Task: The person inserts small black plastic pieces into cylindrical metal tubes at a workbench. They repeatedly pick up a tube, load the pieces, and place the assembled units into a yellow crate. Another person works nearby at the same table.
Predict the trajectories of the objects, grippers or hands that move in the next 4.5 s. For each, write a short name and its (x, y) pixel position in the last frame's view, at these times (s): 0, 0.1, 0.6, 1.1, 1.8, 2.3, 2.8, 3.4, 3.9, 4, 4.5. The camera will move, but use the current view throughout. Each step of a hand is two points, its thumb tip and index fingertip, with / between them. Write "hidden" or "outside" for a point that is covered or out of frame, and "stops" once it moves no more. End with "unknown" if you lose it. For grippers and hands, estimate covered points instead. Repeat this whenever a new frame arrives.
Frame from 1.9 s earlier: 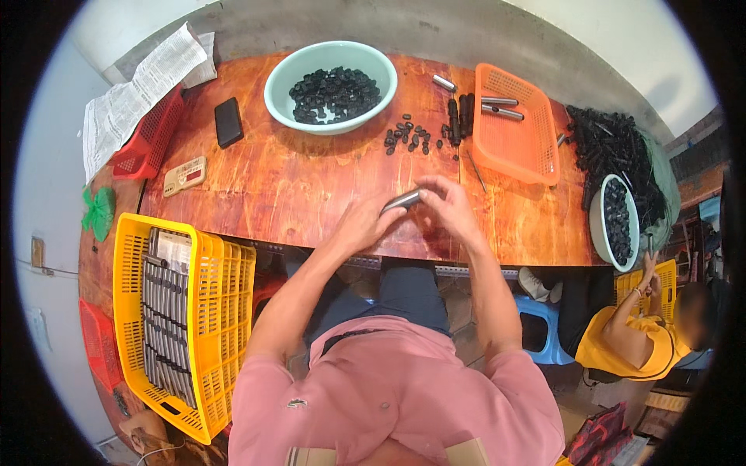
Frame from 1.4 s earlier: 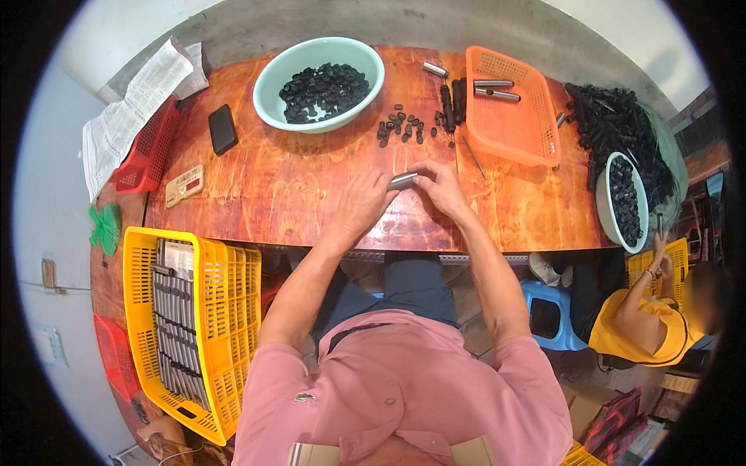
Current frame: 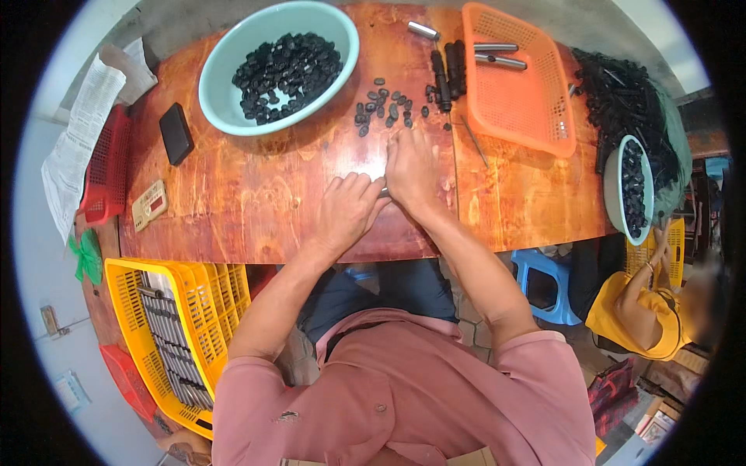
metal tube with black end: (380, 192) (381, 188) (384, 194) (395, 164) (345, 186) (344, 184) (352, 192) (355, 135) (339, 184) (345, 192) (350, 194)
left hand: (386, 203)/(381, 185) (386, 200)/(380, 183) (388, 202)/(381, 189) (390, 176)/(379, 163) (333, 156)/(357, 171) (339, 158)/(357, 176) (344, 161)/(366, 178) (377, 138)/(352, 134) (335, 158)/(350, 163) (338, 172)/(357, 169) (342, 183)/(353, 169)
right hand: (393, 142)/(400, 141) (394, 140)/(400, 140) (389, 142)/(402, 142) (421, 116)/(421, 116) (419, 121)/(421, 130) (413, 127)/(415, 134) (410, 127)/(413, 135) (408, 127)/(411, 132) (403, 89)/(409, 84) (402, 86)/(408, 81) (394, 87)/(399, 76)

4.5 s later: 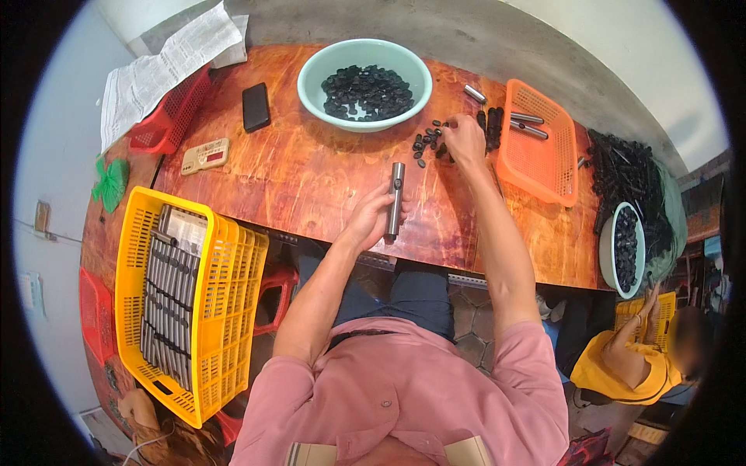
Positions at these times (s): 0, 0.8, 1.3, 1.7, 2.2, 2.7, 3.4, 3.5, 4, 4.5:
metal tube with black end: (395, 203) (399, 205) (403, 221) (426, 206) (431, 188) (430, 193) (427, 196) (424, 196) (424, 196) (402, 191)
small black oval plastic piece: (444, 127) (404, 189) hidden hidden hidden hidden hidden hidden hidden hidden
left hand: (393, 192)/(402, 185) (395, 193)/(408, 182) (410, 201)/(418, 215) (428, 210)/(426, 210) (426, 199)/(428, 182) (425, 204)/(428, 186) (429, 205)/(428, 190) (427, 205)/(425, 190) (426, 206)/(426, 192) (410, 197)/(407, 193)
right hand: (447, 131)/(452, 125) (407, 197)/(410, 185) (422, 201)/(423, 194) (444, 191)/(437, 187) (445, 185)/(442, 177) (444, 196)/(441, 185) (437, 162)/(444, 162) (437, 162)/(444, 162) (436, 164)/(442, 165) (458, 159)/(454, 160)

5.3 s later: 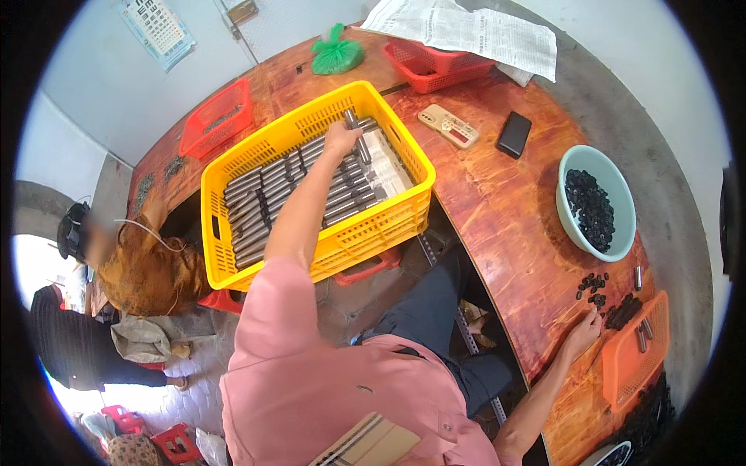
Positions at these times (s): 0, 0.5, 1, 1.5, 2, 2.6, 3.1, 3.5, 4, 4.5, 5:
metal tube with black end: hidden hidden hidden hidden hidden (661, 376) (661, 376) (661, 376) (636, 345) (645, 343) (611, 345)
left hand: (362, 131)/(356, 132) (365, 128)/(352, 124) (380, 156)/(370, 136) (370, 150)/(361, 137) (348, 151)/(352, 132) (358, 126)/(357, 111) (482, 186)/(496, 169) (527, 279)/(538, 256) (530, 277)/(538, 256) (533, 277)/(540, 259) (555, 310)/(560, 306)
right hand: (598, 308)/(587, 318) (595, 310)/(584, 323) (596, 312)/(588, 319) (595, 310)/(588, 317) (587, 305)/(586, 305) (584, 305)/(582, 310) (581, 303)/(579, 305) (622, 323)/(620, 327) (629, 350)/(629, 349) (633, 353)/(637, 355) (562, 335)/(554, 321)

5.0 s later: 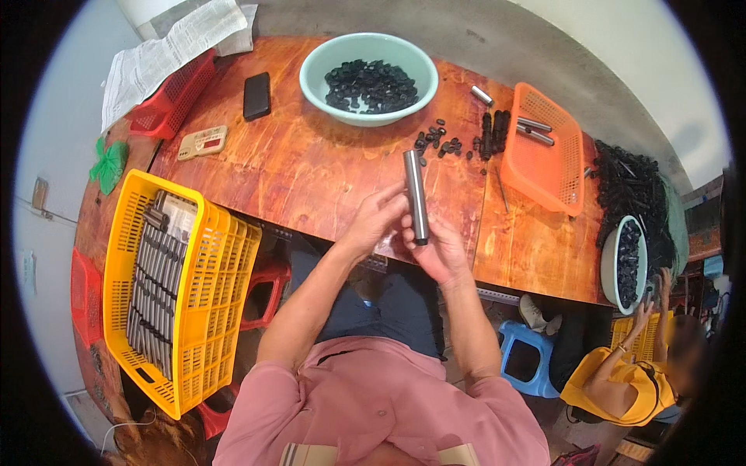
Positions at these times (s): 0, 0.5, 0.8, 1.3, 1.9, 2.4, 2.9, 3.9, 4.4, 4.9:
metal tube with black end: (416, 197) (408, 192) (429, 193) (434, 203) (402, 207) (381, 198) (396, 196) (378, 199) (376, 200) (371, 203)
small black oval plastic piece: hidden hidden hidden hidden hidden hidden (441, 153) (445, 173) (446, 177) (408, 184)
left hand: (401, 198)/(410, 188) (407, 205)/(404, 186) (396, 206)/(393, 184) (403, 206)/(396, 181) (390, 188)/(398, 188) (387, 186)/(395, 184) (388, 186)/(395, 183) (392, 188)/(403, 181) stops
right hand: (433, 210)/(411, 206) (400, 228)/(392, 220) (400, 225)/(390, 219) (407, 223)/(397, 217) (408, 224)/(402, 223) (442, 156)/(444, 147) (440, 156)/(443, 151) (445, 179)/(449, 167) (446, 180)/(452, 171) (415, 190)/(416, 176)

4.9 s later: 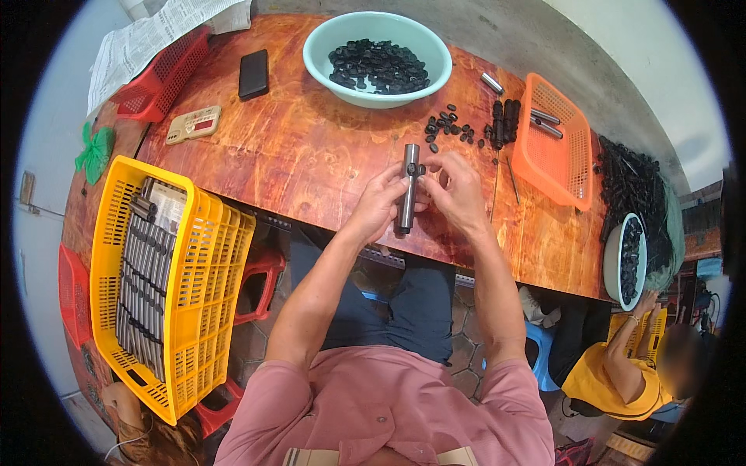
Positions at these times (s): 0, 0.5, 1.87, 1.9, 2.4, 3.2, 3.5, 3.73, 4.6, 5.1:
metal tube with black end: (408, 190) (408, 190) (415, 200) (416, 200) (424, 202) (420, 184) (422, 189) (424, 191) (419, 189) (414, 213)
left hand: (407, 177)/(417, 165) (407, 178)/(416, 166) (423, 188)/(424, 204) (423, 188)/(425, 205) (430, 206)/(430, 207) (421, 195)/(423, 178) (421, 198)/(425, 181) (423, 202)/(427, 183) (429, 196)/(422, 187) (420, 187)/(428, 210)
right hand: (427, 178)/(430, 163) (432, 178)/(435, 164) (435, 178)/(434, 170) (435, 179)/(434, 171) (449, 187)/(448, 172) (444, 186)/(441, 173) (444, 192)/(443, 178) (445, 196)/(444, 182) (455, 150)/(446, 154) (446, 154)/(437, 161)

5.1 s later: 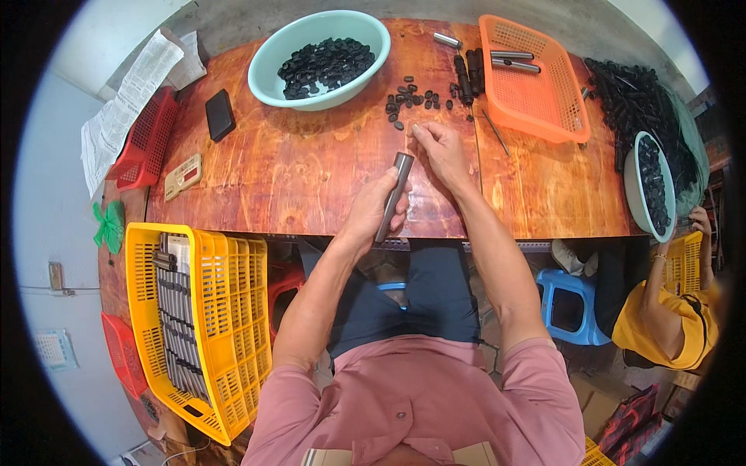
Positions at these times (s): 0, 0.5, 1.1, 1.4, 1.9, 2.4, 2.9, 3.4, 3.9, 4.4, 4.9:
small black oval plastic piece: hidden hidden hidden hidden (391, 172) (398, 172) (406, 171) (434, 165) (439, 158) (435, 161) (416, 166)
left hand: (391, 170)/(408, 191) (380, 170)/(405, 186) (376, 168)/(408, 179) (373, 169)/(406, 181) (379, 165)/(391, 162) (384, 170)/(402, 164) (382, 173)/(403, 170) (382, 174)/(402, 174) (384, 174)/(400, 170) (386, 175)/(401, 172) (390, 176)/(409, 171)
right hand: (414, 128)/(409, 138) (413, 128)/(409, 139) (413, 131)/(410, 141) (413, 131)/(411, 139) (393, 183)/(394, 166) (401, 181)/(404, 164) (410, 176)/(412, 166) (438, 167)/(441, 157) (447, 159)/(441, 151) (444, 162)/(439, 153) (419, 174)/(419, 164)

